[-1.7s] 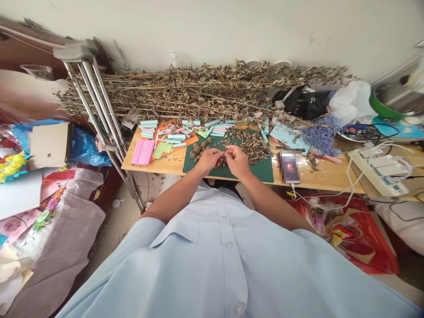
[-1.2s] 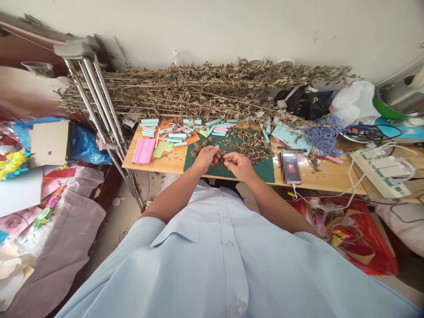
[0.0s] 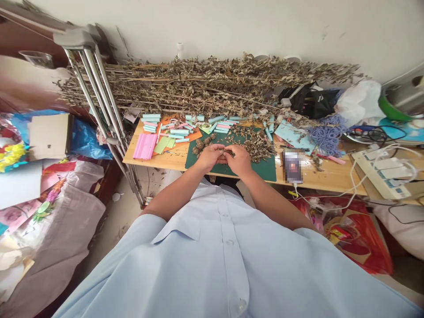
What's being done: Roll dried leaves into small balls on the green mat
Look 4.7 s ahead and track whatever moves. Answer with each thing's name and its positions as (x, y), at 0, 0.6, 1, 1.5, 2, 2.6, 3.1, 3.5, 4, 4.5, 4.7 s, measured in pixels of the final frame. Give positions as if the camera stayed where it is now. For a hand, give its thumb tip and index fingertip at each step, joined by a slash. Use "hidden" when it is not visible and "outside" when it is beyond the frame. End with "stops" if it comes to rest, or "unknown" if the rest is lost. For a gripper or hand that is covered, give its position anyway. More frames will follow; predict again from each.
left hand: (226, 151)/(226, 148) (223, 149)/(227, 147) (222, 138)/(229, 138) (219, 165)/(220, 167) (227, 162)/(229, 151) (227, 161)/(230, 155) (223, 157)/(225, 155) (231, 140)/(236, 146) (228, 150)/(229, 147) (231, 152)/(229, 155) (229, 151)/(228, 157)
right hand: (226, 153)/(223, 152) (231, 150)/(227, 148) (241, 142)/(238, 136) (231, 161)/(231, 153) (234, 161)/(231, 159) (257, 156)/(262, 148) (261, 145)/(260, 142) (236, 151)/(232, 147) (231, 159)/(224, 153) (231, 155)/(227, 145) (231, 156)/(227, 146)

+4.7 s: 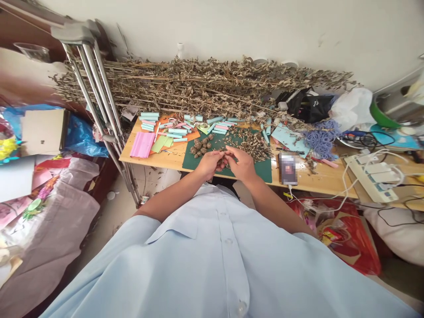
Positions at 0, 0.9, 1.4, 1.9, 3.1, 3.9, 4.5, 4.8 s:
left hand: (227, 152)/(226, 158) (227, 161)/(231, 158) (226, 164)/(230, 160) (218, 150)/(221, 152) (221, 155)/(219, 152) (224, 152)/(220, 155) (222, 154)/(219, 157) (220, 151)/(217, 156)
right hand: (228, 157)/(225, 147) (229, 159)/(226, 149) (229, 158)/(228, 149) (227, 167)/(225, 163) (229, 151)/(229, 147) (228, 151)/(229, 146) (223, 152)/(226, 144) (225, 151)/(228, 150)

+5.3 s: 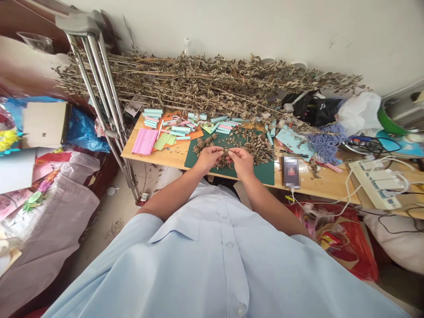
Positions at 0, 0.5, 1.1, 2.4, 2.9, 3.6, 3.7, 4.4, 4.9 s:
right hand: (229, 151)/(229, 151) (226, 153)/(228, 151) (230, 152)/(232, 147) (230, 148)/(227, 147) (228, 150)/(229, 146) (227, 151)/(230, 147) (226, 153)/(228, 147) (223, 168)/(222, 164) (239, 174)/(239, 169)

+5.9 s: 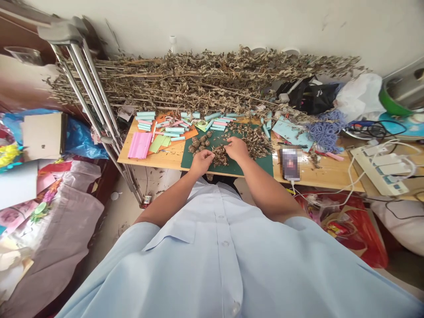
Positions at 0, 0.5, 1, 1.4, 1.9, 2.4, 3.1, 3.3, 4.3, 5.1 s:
left hand: (215, 155)/(213, 158) (215, 154)/(215, 157) (222, 151)/(223, 156) (222, 151)/(221, 154) (226, 156)/(222, 158) (215, 153)/(213, 155) (216, 156)/(213, 159) (216, 156)/(213, 159) (218, 152)/(217, 155) (214, 139)/(222, 151)
right hand: (226, 147)/(226, 142) (230, 144)/(231, 139) (225, 146)/(227, 143) (230, 144)/(232, 141) (230, 148)/(233, 143) (230, 176)/(229, 174) (231, 154)/(228, 144) (232, 154)/(228, 145) (227, 154)/(224, 143) (226, 160)/(224, 157)

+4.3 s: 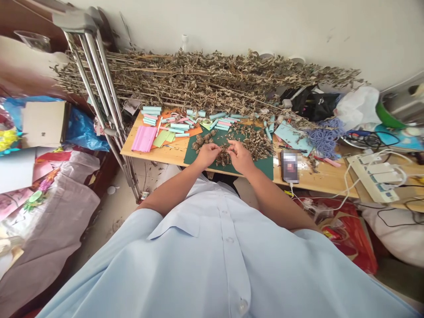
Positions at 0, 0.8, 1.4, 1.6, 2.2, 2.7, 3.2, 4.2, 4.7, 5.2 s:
left hand: (222, 150)/(220, 153) (219, 136)/(226, 149) (229, 147)/(226, 150) (227, 147)/(224, 147) (224, 148)/(222, 146) (222, 146)/(220, 148) (224, 147)/(223, 149) (223, 147)/(222, 148) (222, 146)/(221, 148) (226, 146)/(223, 150)
right hand: (230, 152)/(228, 142) (229, 158)/(227, 154) (230, 150)/(226, 150) (231, 147)/(229, 147) (223, 148)/(224, 146) (229, 146)/(228, 145) stops

